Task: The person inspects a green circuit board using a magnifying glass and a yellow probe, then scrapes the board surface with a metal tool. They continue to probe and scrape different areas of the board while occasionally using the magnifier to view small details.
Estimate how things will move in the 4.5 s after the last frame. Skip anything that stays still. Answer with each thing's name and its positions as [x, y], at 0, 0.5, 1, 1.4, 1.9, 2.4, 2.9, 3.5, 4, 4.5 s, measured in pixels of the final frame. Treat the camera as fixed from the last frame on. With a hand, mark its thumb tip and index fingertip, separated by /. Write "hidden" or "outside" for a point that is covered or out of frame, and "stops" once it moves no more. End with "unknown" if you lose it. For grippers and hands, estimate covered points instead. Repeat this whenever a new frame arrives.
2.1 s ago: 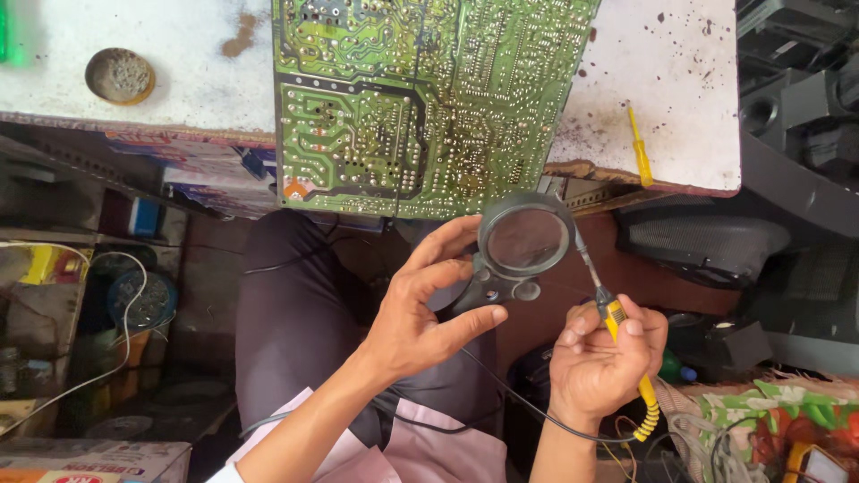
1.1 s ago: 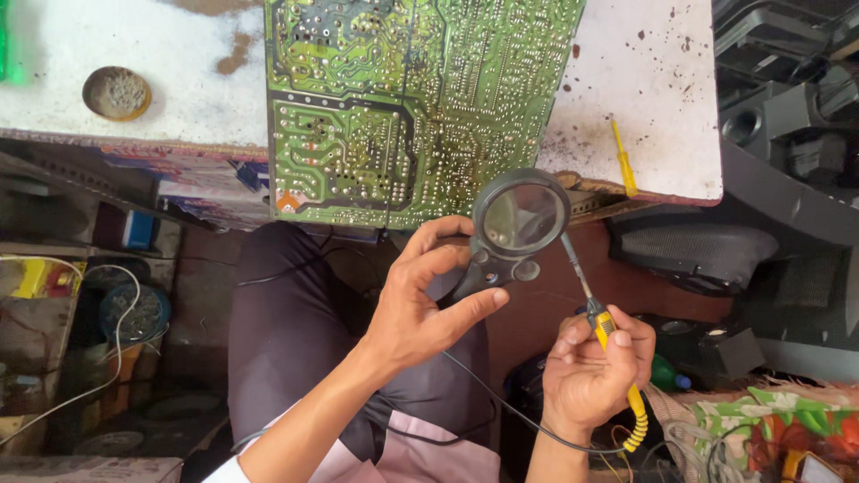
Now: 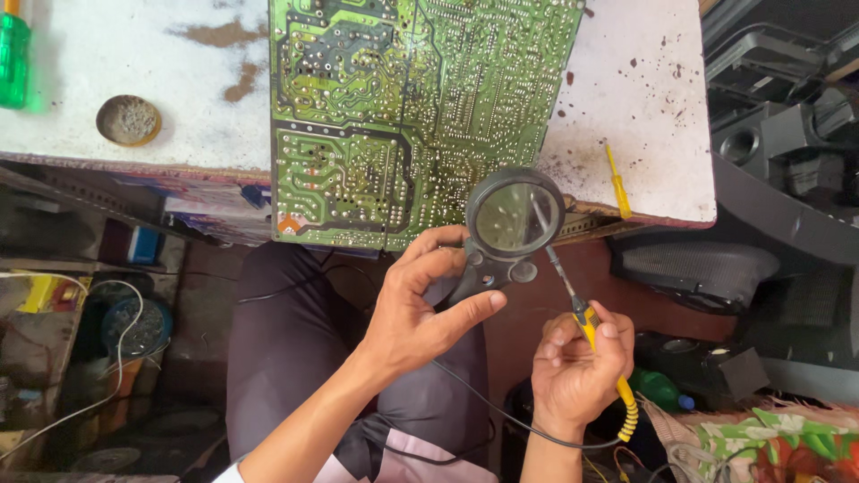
black magnifying glass: [502, 243] [499, 246] [485, 252] [476, 252] [475, 247] [462, 237] [467, 214] [479, 214] [474, 197] [464, 212]
yellow soldering iron: [587, 319] [591, 325] [593, 329] [592, 329] [596, 324] [601, 319] [611, 308] [614, 298] [603, 289] [602, 291]
left hand: [498, 304]/[482, 268] [493, 311]/[477, 277] [483, 319]/[466, 283] [477, 323]/[454, 287] [479, 321]/[454, 278] [469, 314]/[440, 272] [477, 295]/[443, 260] [486, 293]/[458, 251] [482, 278]/[451, 242] [476, 290]/[439, 259]
right hand: [611, 327]/[595, 310] [619, 338]/[601, 317] [623, 343]/[605, 321] [623, 345]/[603, 319] [628, 340]/[608, 316] [634, 333]/[613, 309] [644, 321]/[620, 297] [641, 314]/[637, 284] [627, 308]/[624, 275] [628, 307]/[620, 277]

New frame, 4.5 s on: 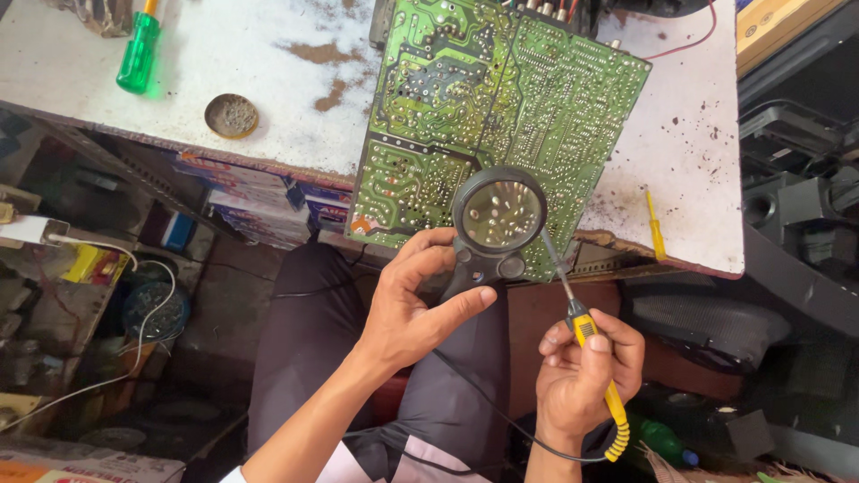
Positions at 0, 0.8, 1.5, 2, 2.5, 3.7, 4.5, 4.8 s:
black magnifying glass: [490, 241] [484, 247] [489, 252] [484, 248] [483, 246] [305, 286] [331, 308] [342, 317]
yellow soldering iron: [582, 323] [585, 326] [566, 313] [562, 304] [562, 302] [137, 94] [19, 133] [204, 36]
left hand: [488, 298]/[465, 271] [485, 305]/[475, 273] [491, 312]/[479, 274] [489, 308]/[476, 269] [489, 306]/[474, 271] [303, 281]/[321, 260] [332, 313]/[358, 282] [357, 331]/[370, 304]
right hand: [600, 339]/[598, 316] [603, 343]/[604, 320] [586, 327]/[582, 308] [581, 317]/[577, 298] [581, 316]/[581, 295] [124, 157]/[96, 95] outside [128, 112]/[165, 25]

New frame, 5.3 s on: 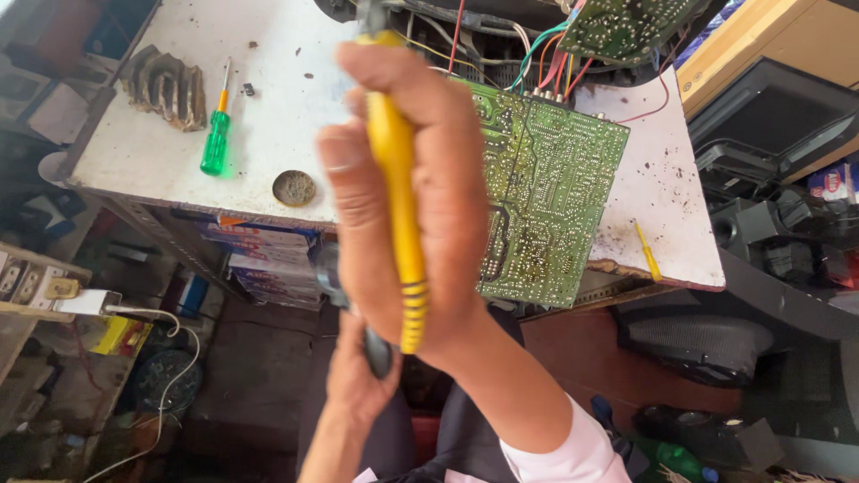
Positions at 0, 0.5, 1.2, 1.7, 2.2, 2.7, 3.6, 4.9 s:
black magnifying glass: [352, 311] [128, 282] [213, 419] [225, 415] [308, 375] [325, 383] [322, 374] [344, 373]
yellow soldering iron: [385, 114] [631, 281] [174, 190] [188, 166] [175, 207] stops
wooden drawer: hidden hidden hidden hidden hidden [372, 253] [360, 272] hidden
left hand: [352, 309]/[369, 305] [183, 313]/[163, 279] [236, 417]/[229, 409] [248, 423]/[249, 419] [338, 398]/[327, 392] [352, 398]/[347, 394] [350, 386]/[342, 388] [379, 395]/[373, 381]
right hand: [347, 156]/[372, 113] [545, 121]/[555, 100] [172, 215]/[155, 183] [179, 213]/[153, 173] [432, 290]/[427, 280] [405, 263]/[405, 235] [389, 243]/[392, 228] [448, 355]/[449, 354]

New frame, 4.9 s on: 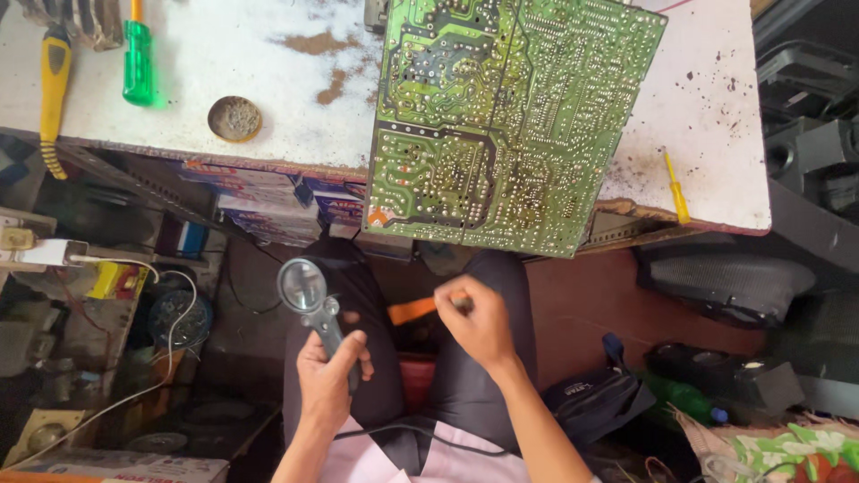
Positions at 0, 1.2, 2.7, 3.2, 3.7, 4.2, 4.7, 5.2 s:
black magnifying glass: [319, 313] [501, 260] [534, 264] [534, 275] [521, 278] stops
orange toothbrush: [423, 307] [576, 241] [547, 276] [557, 260] [528, 271] [555, 264] [564, 253] [555, 261]
left hand: [360, 336]/[354, 321] [505, 306]/[496, 289] [536, 308]/[530, 279] [532, 318]/[516, 292] stops
right hand: [437, 292]/[439, 291] [580, 252]/[587, 243] [553, 274]/[561, 263] [556, 267]/[564, 250] [537, 284]/[550, 289] [547, 278]/[558, 276] [561, 270]/[571, 273] [551, 275]/[560, 274]

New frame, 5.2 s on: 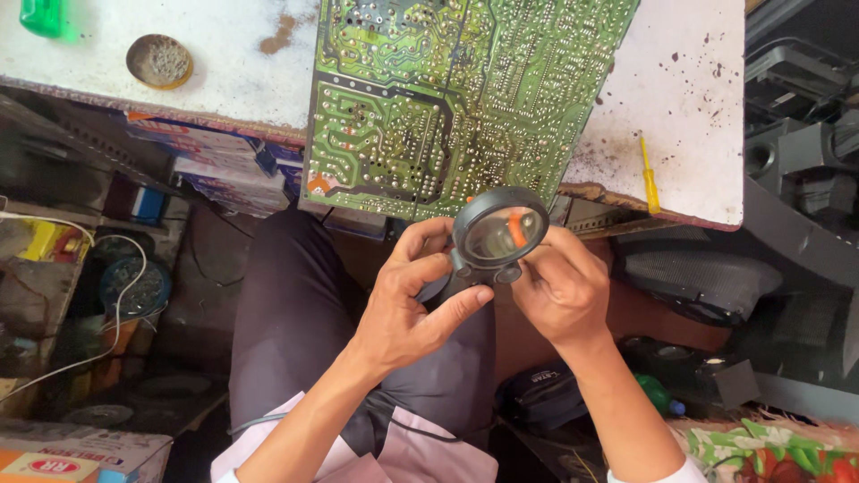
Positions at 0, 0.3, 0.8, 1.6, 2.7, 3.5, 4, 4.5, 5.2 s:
black magnifying glass: [485, 256] [493, 257] [516, 252] [525, 249] [522, 245] [521, 245] [521, 245] [517, 247] [515, 253]
orange toothbrush: [521, 239] [588, 236] [579, 264] [545, 235] [534, 241] [528, 237] [520, 250] [507, 244] [559, 230]
left hand: [486, 300]/[475, 266] [495, 299]/[479, 278] [514, 292]/[483, 274] [522, 293]/[486, 275] [524, 290]/[484, 271] [522, 289]/[484, 268] [521, 290]/[485, 271] [518, 294]/[484, 277] [515, 299]/[479, 281]
right hand: [515, 254]/[525, 253] [589, 241]/[599, 243] [565, 240]/[575, 238] [541, 252]/[552, 253] [535, 260]/[544, 257] [532, 247]/[536, 239] [513, 256]/[523, 245] [520, 262]/[531, 260] [536, 252]/[550, 249]

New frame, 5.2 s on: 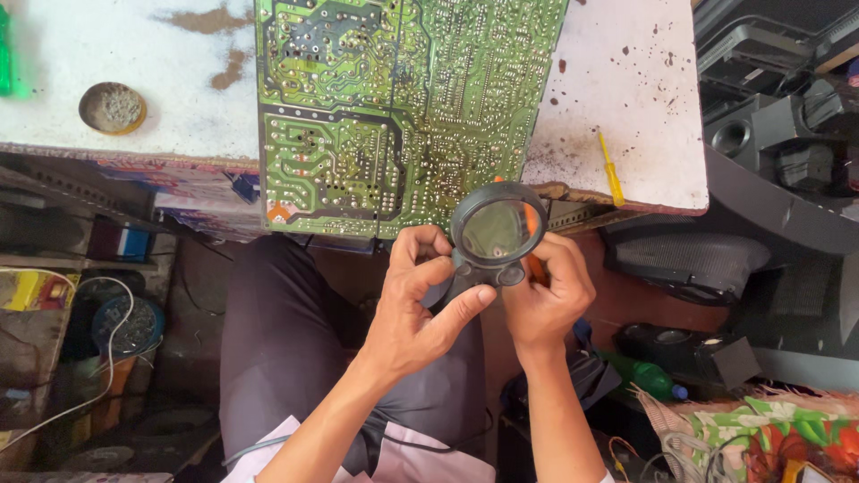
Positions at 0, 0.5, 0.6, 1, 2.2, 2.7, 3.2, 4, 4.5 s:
black magnifying glass: [486, 255] [481, 256] [477, 257] [466, 253] [461, 250] [459, 247] [345, 241] [235, 40] [211, 49]
orange toothbrush: [530, 228] [481, 250] [518, 227] [506, 227] [481, 216] [513, 203] [667, 159] [663, 125] [647, 133]
left hand: [490, 301]/[455, 286] [484, 302]/[461, 281] [481, 300]/[456, 281] [473, 298]/[463, 266] [468, 292]/[445, 277] [466, 289]/[442, 278] [356, 290]/[364, 273] [273, 58]/[238, 95] [190, 154]/[177, 158]
right hand: [511, 252]/[523, 247] [480, 261]/[491, 244] [501, 241]/[506, 238] [501, 233]/[508, 232] [483, 244]/[489, 233] [516, 207]/[521, 211] [661, 175]/[664, 166] [624, 150]/[627, 150] [473, 268]/[472, 273]

